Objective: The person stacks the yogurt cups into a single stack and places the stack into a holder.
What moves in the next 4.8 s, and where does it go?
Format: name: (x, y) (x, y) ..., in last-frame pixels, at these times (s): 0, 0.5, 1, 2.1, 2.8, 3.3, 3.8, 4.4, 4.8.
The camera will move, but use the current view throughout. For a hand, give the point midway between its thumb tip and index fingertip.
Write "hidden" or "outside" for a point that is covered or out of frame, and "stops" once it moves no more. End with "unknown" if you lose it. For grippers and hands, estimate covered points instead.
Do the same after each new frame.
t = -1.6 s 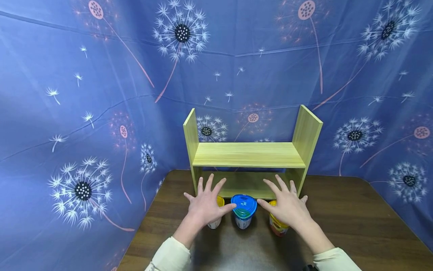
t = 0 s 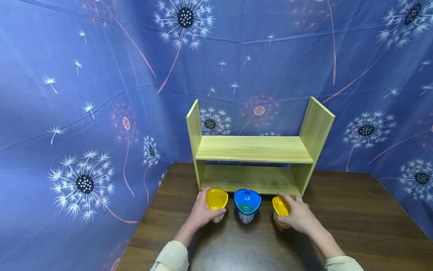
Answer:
fruit-print yogurt cup with yellow lid: (282, 212) (282, 211) (285, 199) (228, 187) (215, 189) stops
right hand: (283, 207) (284, 207) (286, 193) (227, 180) (213, 181) (211, 181) (211, 181) (228, 169) (242, 179)

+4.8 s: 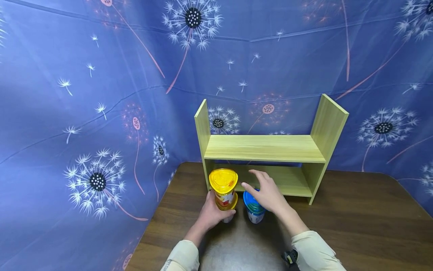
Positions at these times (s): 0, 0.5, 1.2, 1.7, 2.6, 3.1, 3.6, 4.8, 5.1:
yogurt cup with blue lid: (255, 206) (255, 206) (255, 206) (255, 206) (257, 185) (256, 170) (242, 158) (223, 164) (224, 163)
right hand: (251, 178) (257, 193) (256, 203) (256, 203) (259, 179) (259, 163) (244, 151) (222, 156) (224, 154)

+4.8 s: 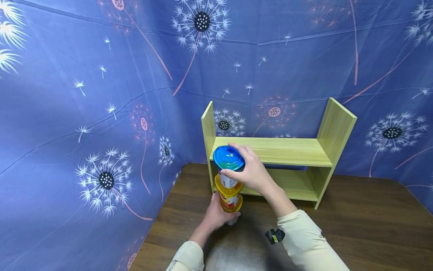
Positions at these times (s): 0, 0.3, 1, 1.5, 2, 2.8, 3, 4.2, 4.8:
fruit-print yogurt cup with yellow lid: (229, 195) (229, 195) (229, 195) (229, 195) (229, 195) (229, 195) (229, 195) (236, 194) (240, 189)
yogurt cup with blue lid: (229, 166) (229, 165) (226, 164) (226, 164) (226, 164) (226, 164) (226, 164) (237, 166) (238, 159)
left hand: (236, 202) (236, 202) (235, 202) (235, 201) (236, 201) (236, 202) (237, 202) (240, 203) (244, 199)
right hand: (229, 157) (230, 156) (240, 153) (285, 153) (339, 158) (335, 158) stops

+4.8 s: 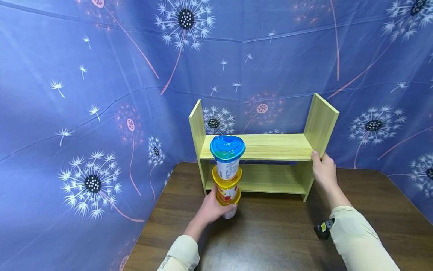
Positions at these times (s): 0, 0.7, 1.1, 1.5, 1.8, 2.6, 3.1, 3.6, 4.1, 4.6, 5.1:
white yogurt cup with yellow lid: (229, 207) (233, 202) (236, 199) (240, 196) (242, 193) (246, 184) (250, 176) (252, 168) (255, 161) (257, 158) (256, 155)
fruit-print yogurt cup with yellow lid: (227, 187) (232, 180) (235, 175) (240, 171) (241, 168) (246, 159) (250, 150) (252, 141) (254, 132) (257, 129) (254, 125)
yogurt cup with blue lid: (227, 157) (233, 147) (232, 141) (240, 136) (242, 132) (248, 120) (253, 109) (254, 97) (255, 86) (259, 82) (253, 78)
left hand: (234, 195) (239, 190) (242, 185) (246, 182) (248, 180) (253, 171) (258, 162) (260, 154) (262, 145) (265, 143) (264, 138)

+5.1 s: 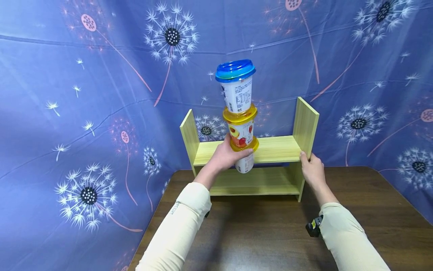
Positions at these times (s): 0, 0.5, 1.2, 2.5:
white yogurt cup with yellow lid: (244, 158) (243, 155) (244, 151) (245, 146)
fruit-print yogurt cup with yellow lid: (241, 129) (241, 126) (242, 123) (243, 118)
yogurt cup with blue lid: (237, 86) (239, 83) (239, 81) (242, 78)
left hand: (251, 141) (250, 138) (249, 131) (248, 129)

